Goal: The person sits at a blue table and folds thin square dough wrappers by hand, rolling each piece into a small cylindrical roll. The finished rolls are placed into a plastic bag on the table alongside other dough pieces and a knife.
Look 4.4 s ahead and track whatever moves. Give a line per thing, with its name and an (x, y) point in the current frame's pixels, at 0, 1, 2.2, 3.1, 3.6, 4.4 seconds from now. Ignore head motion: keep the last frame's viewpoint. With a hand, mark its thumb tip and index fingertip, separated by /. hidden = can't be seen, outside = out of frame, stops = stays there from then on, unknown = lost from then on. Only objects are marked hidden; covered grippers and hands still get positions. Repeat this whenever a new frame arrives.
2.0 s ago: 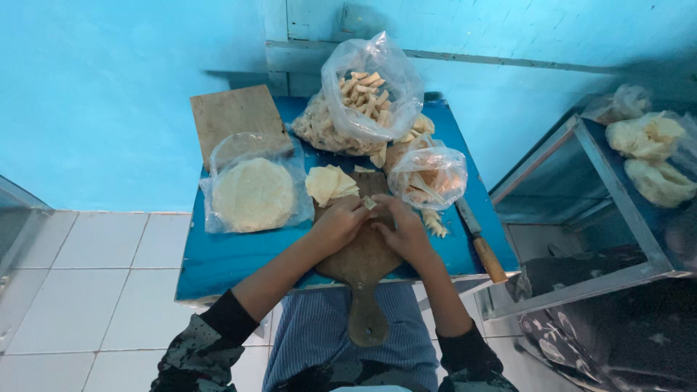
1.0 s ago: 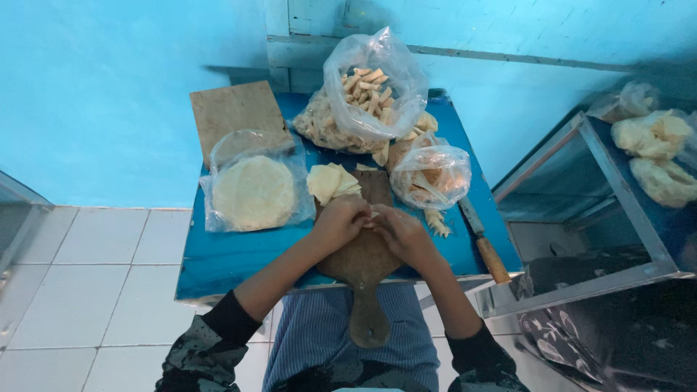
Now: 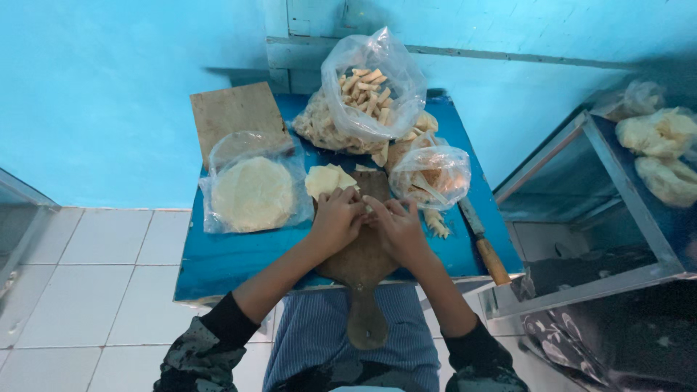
small dough roll: (366, 211) (363, 196) hidden (404, 168) (430, 224) (436, 232)
left hand: (360, 221)/(364, 213) (351, 191)/(354, 179) (365, 103)/(373, 98) (395, 167)/(400, 158) (421, 221)/(425, 212) (421, 230)/(431, 222)
right hand: (377, 223)/(368, 195) (378, 206)/(372, 168) (383, 224)/(393, 193) (447, 257)/(436, 238) (445, 252)/(433, 215) (433, 242)/(482, 222)

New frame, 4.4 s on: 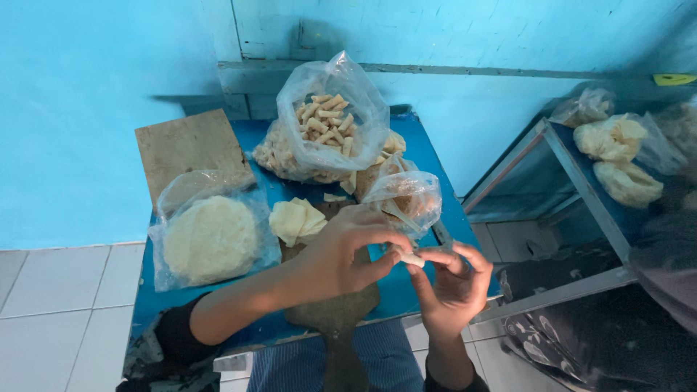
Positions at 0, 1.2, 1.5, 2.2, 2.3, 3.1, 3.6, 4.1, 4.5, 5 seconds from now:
small dough roll: (412, 259) (372, 139) hidden hidden hidden hidden hidden hidden hidden hidden
thin dough wrapper: hidden hidden hidden hidden hidden hidden (335, 202) (364, 200) (338, 247) (338, 247)
thin dough wrapper: hidden hidden hidden (328, 191) (332, 187) (326, 201) (324, 197) (294, 181) (298, 184) (335, 205)
left hand: (396, 262)/(405, 252) (316, 152)/(314, 141) (306, 139)/(297, 136) (314, 177)/(311, 198) (317, 183)/(323, 200) (327, 205)/(319, 198) (312, 192)/(315, 191) (278, 177)/(283, 177) (284, 179)/(289, 179) (327, 207)/(331, 198)
right hand: (410, 267)/(457, 244) (387, 157)/(408, 124) (357, 191)/(363, 166) (345, 186)/(363, 159) (348, 188)/(367, 160) (332, 206)/(344, 167) (352, 189)/(361, 167) (383, 189)/(385, 184) (366, 226)/(361, 203) (333, 228)/(355, 196)

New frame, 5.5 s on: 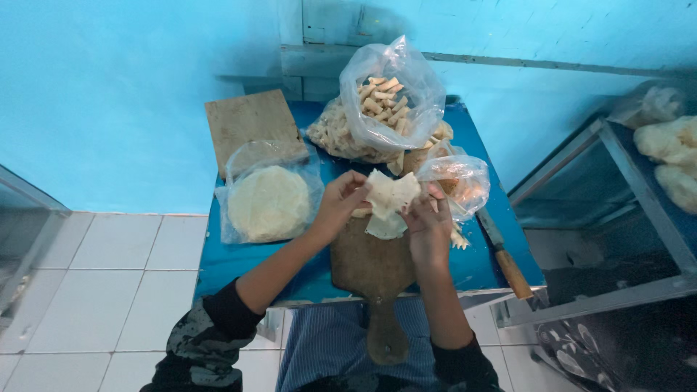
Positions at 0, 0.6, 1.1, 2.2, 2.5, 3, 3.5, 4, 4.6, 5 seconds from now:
thin dough wrapper: (404, 192) (391, 217) (380, 239) stops
thin dough wrapper: (380, 192) (358, 178) (356, 176) (367, 189) (365, 188) (387, 217) (396, 227) (394, 226) (390, 239) (382, 245)
left hand: (367, 186)/(371, 186) (342, 169)/(348, 170) (343, 166)/(348, 169) (364, 182)/(365, 175) (363, 182)/(364, 176) (385, 217)/(391, 204) (390, 230)/(390, 220) (389, 227)/(388, 216) (382, 243)/(375, 224) (358, 205)/(352, 192)
right hand: (417, 204)/(430, 188) (398, 240)/(396, 224) (407, 242)/(413, 219) (399, 224)/(397, 200) (394, 222)/(388, 201) (402, 221)/(406, 185) (406, 225)/(425, 185) (408, 232)/(414, 200) (407, 244)/(417, 216) (388, 233)/(391, 210)

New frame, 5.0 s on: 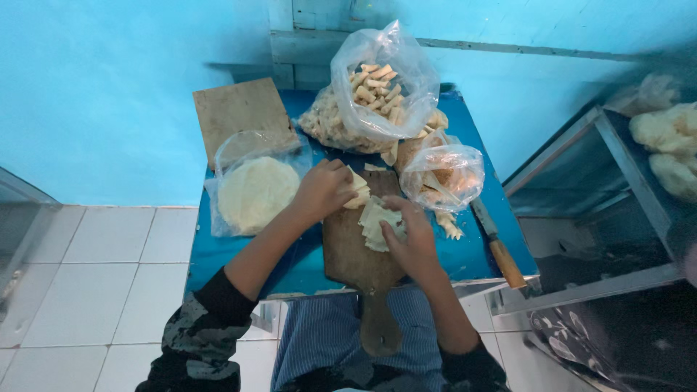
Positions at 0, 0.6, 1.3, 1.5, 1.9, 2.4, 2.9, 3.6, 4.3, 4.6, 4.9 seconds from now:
thin dough wrapper: hidden (355, 179) (343, 165) (324, 151) (379, 191) (387, 226) (387, 243) (387, 251) stops
thin dough wrapper: hidden hidden hidden hidden hidden hidden hidden (353, 178) (347, 193) (392, 227) (387, 254)
left hand: (353, 196)/(347, 183) (351, 189)/(348, 183) (341, 158)/(338, 155) (314, 135)/(315, 133) (374, 201)/(371, 191) (379, 235)/(380, 212) (378, 249)/(380, 225) (349, 187)/(347, 183) (364, 190)/(361, 183) (385, 210)/(385, 199) (383, 255)/(385, 223)
right hand: (382, 224)/(386, 200) (373, 208)/(365, 177) (372, 207)/(364, 172) (371, 207)/(365, 173) (396, 188)/(397, 165) (401, 233)/(413, 200) (396, 254)/(408, 214) (371, 211)/(366, 177) (388, 194)/(395, 168) (411, 228)/(423, 193) (401, 253)/(425, 218)

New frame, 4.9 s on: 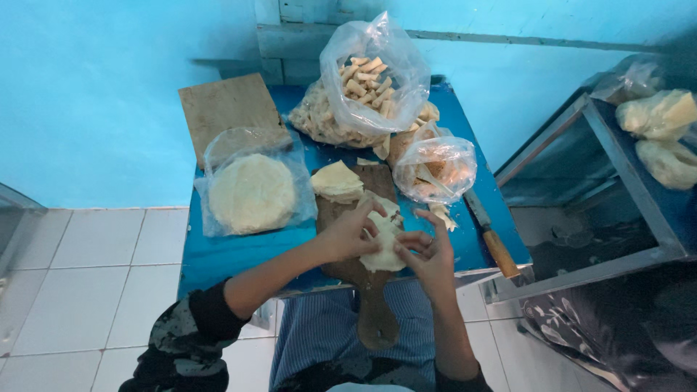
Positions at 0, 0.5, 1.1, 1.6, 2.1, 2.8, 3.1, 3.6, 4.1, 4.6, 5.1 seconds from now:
left hand: (378, 250)/(379, 217) (376, 256)/(382, 222) (371, 221)/(366, 204) (372, 254)/(371, 217) (373, 253)/(372, 216) (375, 254)/(370, 212) (375, 254)/(370, 215) (374, 255)/(370, 215) (375, 255)/(367, 203) (376, 255)/(362, 200) (377, 253)/(361, 196)
right hand: (395, 247)/(419, 211) (399, 251)/(416, 222) (451, 249)/(441, 233) (408, 258)/(389, 237) (409, 247)/(387, 225) (405, 242)/(380, 216) (445, 238)/(427, 215) (456, 242)/(446, 223) (405, 230)/(387, 211) (402, 221)/(382, 202) (403, 220)/(385, 201)

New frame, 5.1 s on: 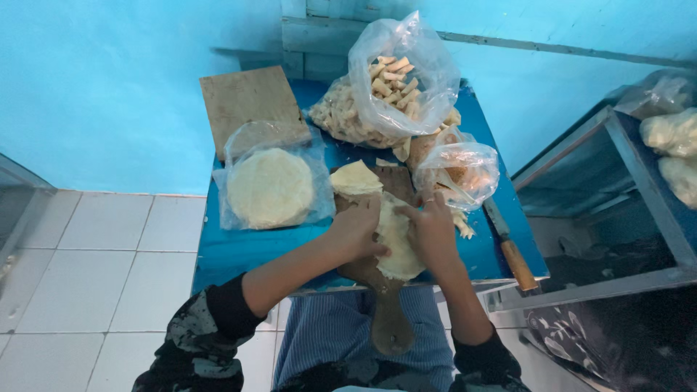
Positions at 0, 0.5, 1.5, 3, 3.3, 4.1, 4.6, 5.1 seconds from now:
small plastic spoon: (452, 185) (454, 183) (458, 180) (419, 245) (413, 257) (432, 213) (443, 186) (443, 186)
left hand: (386, 255)/(373, 196) (385, 255)/(374, 200) (385, 252)/(373, 207) (372, 276)/(370, 253) (376, 268)/(375, 260) (382, 270)/(380, 254) (387, 269)/(388, 262) (389, 277)/(387, 268)
right hand: (415, 223)/(397, 203) (438, 201)/(438, 185) (475, 182)/(488, 160) (452, 246)/(465, 228) (444, 265)/(457, 254) (489, 226)/(516, 219) (409, 272)/(423, 249) (403, 273)/(420, 257)

